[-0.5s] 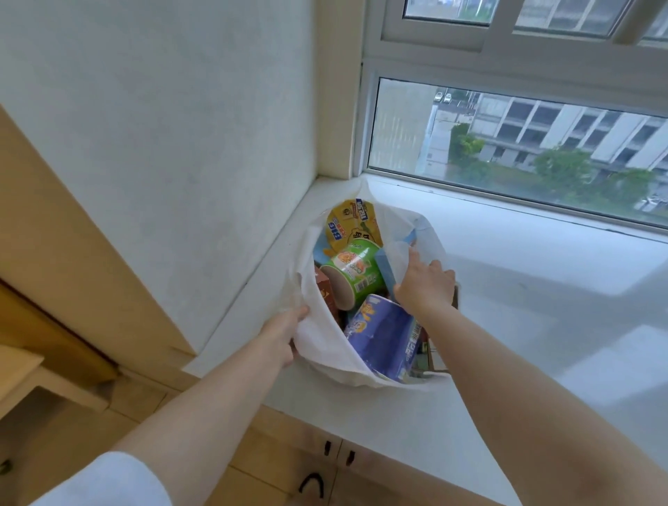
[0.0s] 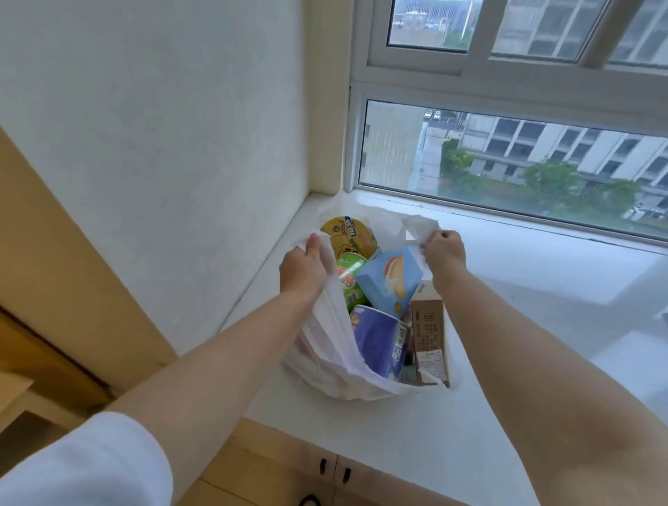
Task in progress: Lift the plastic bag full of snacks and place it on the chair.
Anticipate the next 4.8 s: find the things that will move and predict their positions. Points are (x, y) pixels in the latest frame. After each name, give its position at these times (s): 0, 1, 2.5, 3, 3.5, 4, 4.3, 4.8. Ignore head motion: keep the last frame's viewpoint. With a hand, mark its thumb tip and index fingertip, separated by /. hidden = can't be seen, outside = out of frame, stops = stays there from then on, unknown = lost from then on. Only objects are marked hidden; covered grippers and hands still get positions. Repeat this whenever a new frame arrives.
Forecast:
white plastic bag of snacks: (365, 308) (385, 295) (392, 286) (383, 290) (381, 293) (392, 295) (420, 314) (428, 425)
left hand: (309, 230)/(310, 251) (355, 187)/(365, 193) (380, 137)/(381, 146) (398, 191)/(389, 201) (372, 177)/(365, 195) (322, 152)/(330, 159) (365, 135)/(377, 155) (200, 181)/(258, 212)
right hand: (436, 233)/(427, 237) (509, 205)/(511, 215) (514, 164)/(513, 169) (471, 179)/(467, 187) (481, 200)/(482, 208) (508, 172)/(503, 174) (501, 170)/(497, 176) (457, 157)/(472, 177)

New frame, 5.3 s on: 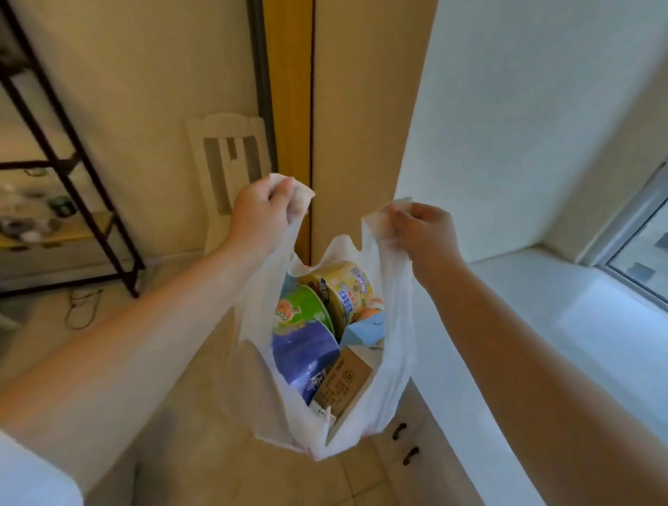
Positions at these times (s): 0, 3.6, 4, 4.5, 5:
white plastic bag of snacks: (324, 344) (225, 167) (234, 161) (233, 160) (232, 166)
left hand: (292, 173)/(302, 199) (202, 133)/(207, 134) (208, 131)/(212, 136) (212, 135)/(216, 141) (212, 146)/(213, 154)
right hand: (395, 208)/(390, 228) (246, 147)/(247, 147) (253, 142)/(252, 139) (255, 145)/(257, 147) (254, 145)/(255, 151)

